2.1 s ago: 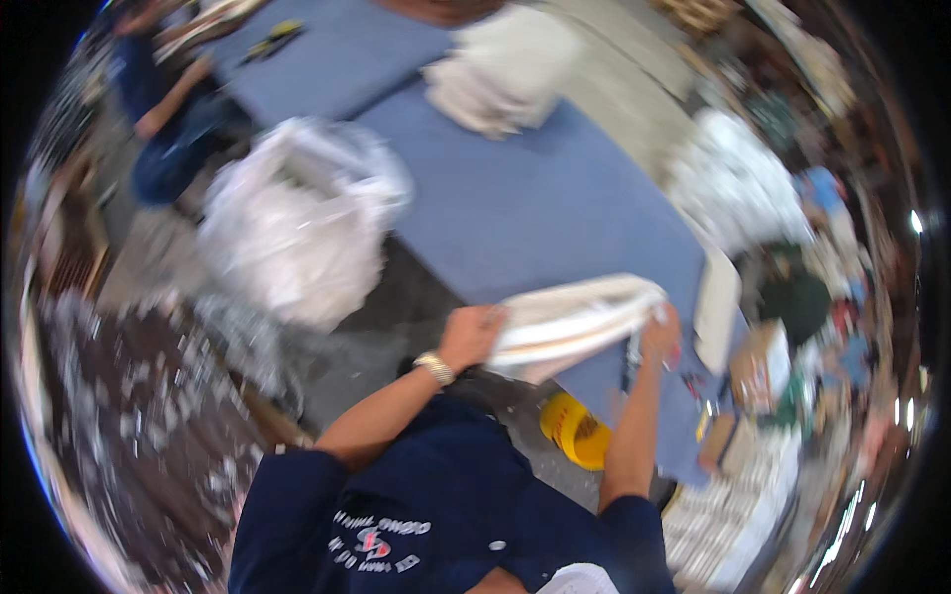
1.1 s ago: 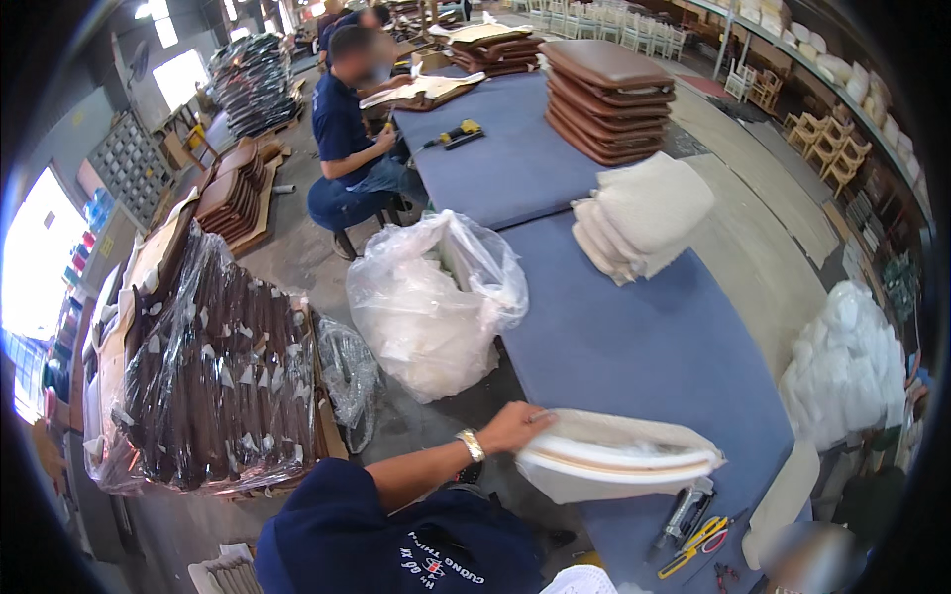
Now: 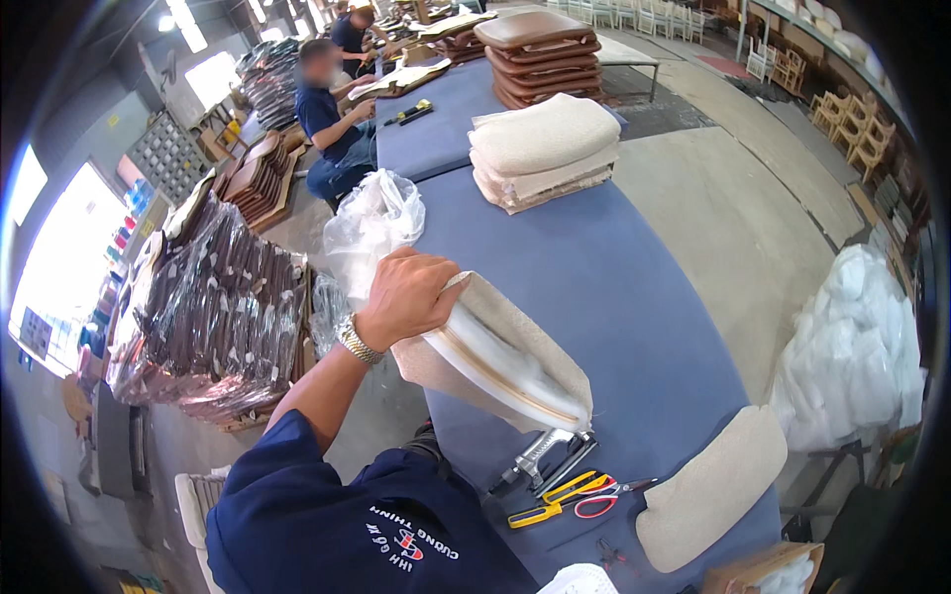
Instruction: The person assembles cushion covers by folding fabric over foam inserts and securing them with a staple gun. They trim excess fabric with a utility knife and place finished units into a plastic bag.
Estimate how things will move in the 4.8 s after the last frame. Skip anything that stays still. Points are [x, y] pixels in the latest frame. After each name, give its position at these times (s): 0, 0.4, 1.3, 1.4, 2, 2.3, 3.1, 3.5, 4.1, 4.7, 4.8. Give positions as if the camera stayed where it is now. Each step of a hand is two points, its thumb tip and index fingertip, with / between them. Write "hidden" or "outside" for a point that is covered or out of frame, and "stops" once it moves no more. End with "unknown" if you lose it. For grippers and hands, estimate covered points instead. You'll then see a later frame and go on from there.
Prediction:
beige fabric-covered foam cushion: [498, 356] [485, 331] [482, 308] [484, 287] [456, 231] [457, 222] [476, 216] [418, 227] [423, 229] [481, 304] [506, 329]
left hand: [462, 284]/[447, 282] [438, 253]/[429, 256] [419, 273]/[421, 290] [425, 273]/[434, 291] [461, 254]/[508, 206] [433, 246]/[485, 194] [454, 170]/[473, 158] [389, 170]/[422, 163] [392, 160]/[421, 155] [558, 276]/[562, 258] [591, 304]/[597, 282]

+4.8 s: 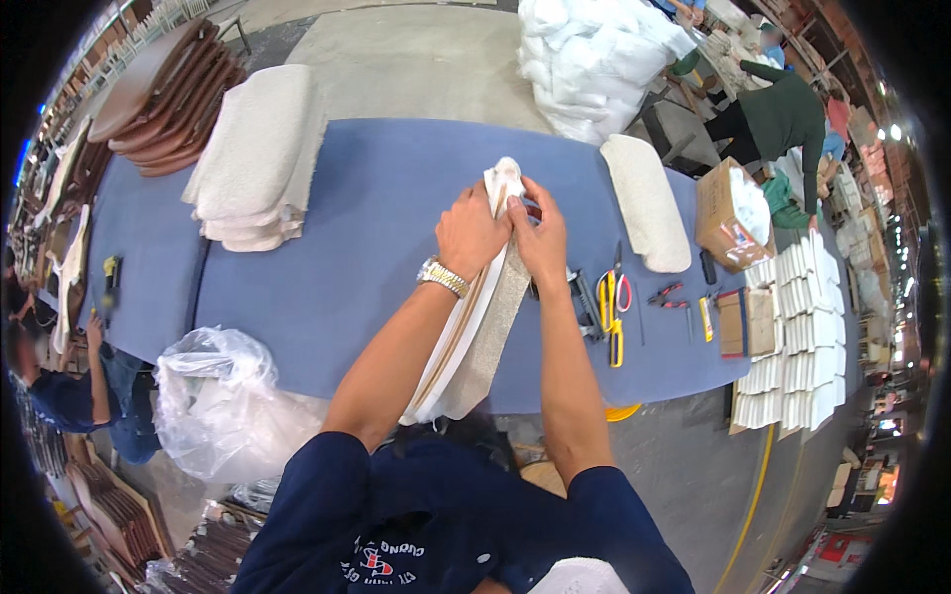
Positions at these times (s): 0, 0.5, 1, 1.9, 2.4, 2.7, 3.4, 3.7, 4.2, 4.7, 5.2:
beige fabric-covered foam cushion: [475, 304] [508, 299] [508, 270] [500, 228] [502, 222] [498, 222] [494, 218] [496, 212] [500, 236] [499, 230] [496, 229]
silver pneumatic staple gun: [582, 307] [582, 307] [582, 307] [582, 307] [582, 307] [582, 307] [582, 307] [582, 307] [580, 300] [577, 292] [566, 191]
left hand: [511, 210]/[483, 193] [539, 220]/[517, 198] [520, 194]/[521, 185] [520, 201]/[523, 184] [513, 194]/[521, 190] [514, 179]/[526, 177] [510, 180]/[522, 180] [516, 182]/[523, 174] [522, 198]/[527, 173] [529, 205]/[534, 173] [527, 210]/[535, 172]
right hand: [506, 200]/[519, 180] [540, 182]/[534, 189] [540, 178]/[540, 186] [546, 187]/[537, 196] [548, 189]/[538, 200] [541, 186]/[532, 197] [526, 188]/[521, 203] [528, 189]/[524, 203] [538, 233]/[547, 227] [568, 320]/[588, 284] [567, 209]/[556, 177]

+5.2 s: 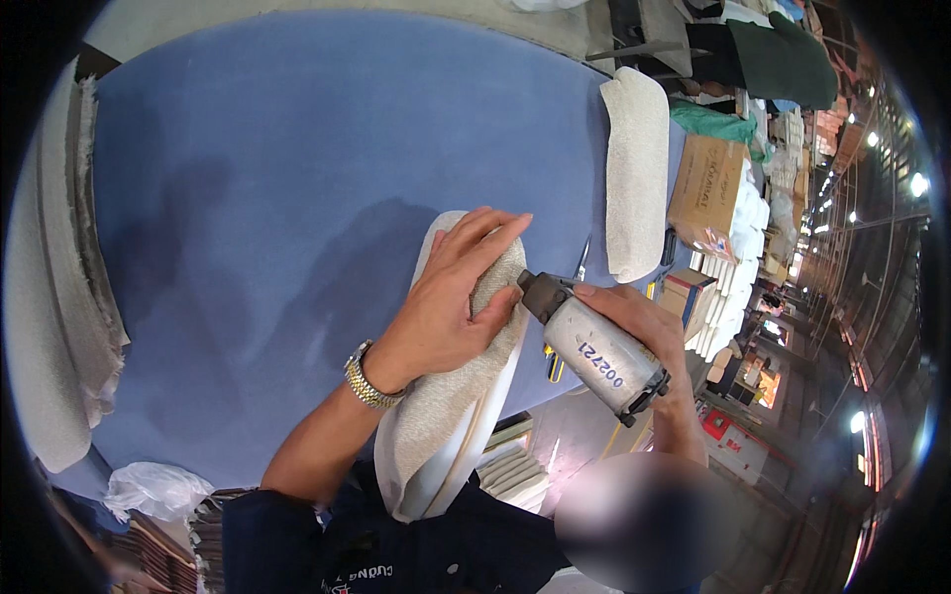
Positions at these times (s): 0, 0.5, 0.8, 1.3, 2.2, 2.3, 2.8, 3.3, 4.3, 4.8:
beige fabric-covered foam cushion: [452, 371] [451, 366] [456, 357] [451, 352] [455, 347] [452, 355] [445, 352] [539, 491] [498, 552] [383, 518]
silver pneumatic staple gun: [594, 347] [586, 330] [591, 321] [568, 324] [581, 319] [572, 314] [569, 352] [531, 444] stops
left hand: [497, 295]/[528, 220] [495, 304]/[529, 216] [515, 270]/[541, 217] [522, 195]/[506, 248] [532, 189]/[497, 240] [529, 187]/[501, 238] [443, 154]/[468, 191] [723, 589]/[659, 538] [464, 567]/[446, 564] [366, 554]/[326, 550]
right hand: [582, 363]/[580, 288] [583, 361]/[552, 269] [580, 361]/[555, 258] [553, 378]/[537, 259] [559, 336]/[543, 250] [558, 342]/[543, 246] [540, 356]/[562, 314] [597, 374]/[590, 291] [590, 535]/[528, 514] [407, 481]/[396, 470]

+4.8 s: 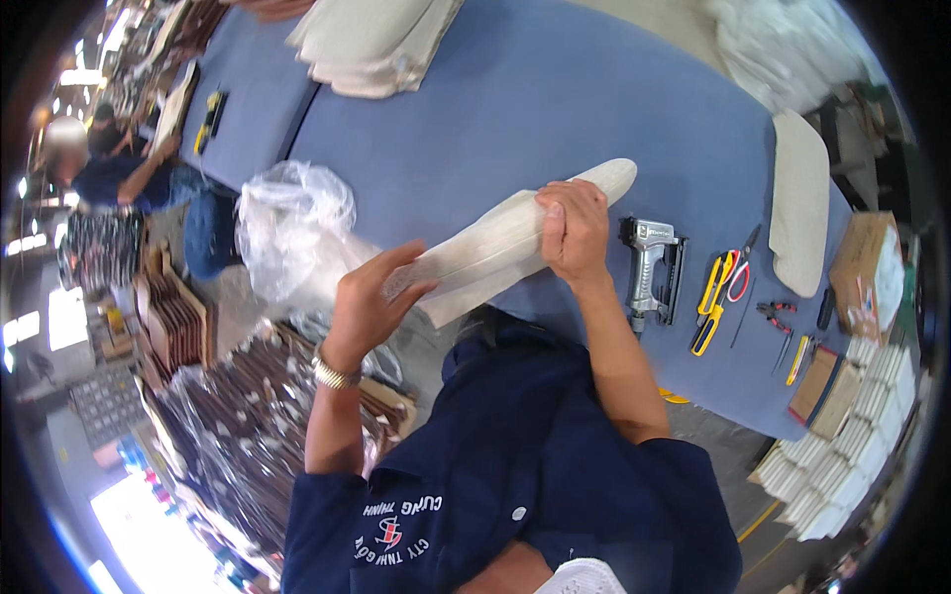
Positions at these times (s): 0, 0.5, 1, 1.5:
beige fabric-covered foam cushion: [498, 247] [512, 241] [588, 182] [486, 127]
left hand: [435, 296]/[418, 241] [485, 285]/[468, 236] [493, 176]/[479, 107] [453, 122]/[473, 92]
right hand: [554, 201]/[548, 201] [608, 163]/[580, 173] [672, 155]/[632, 89] [515, 124]/[517, 71]

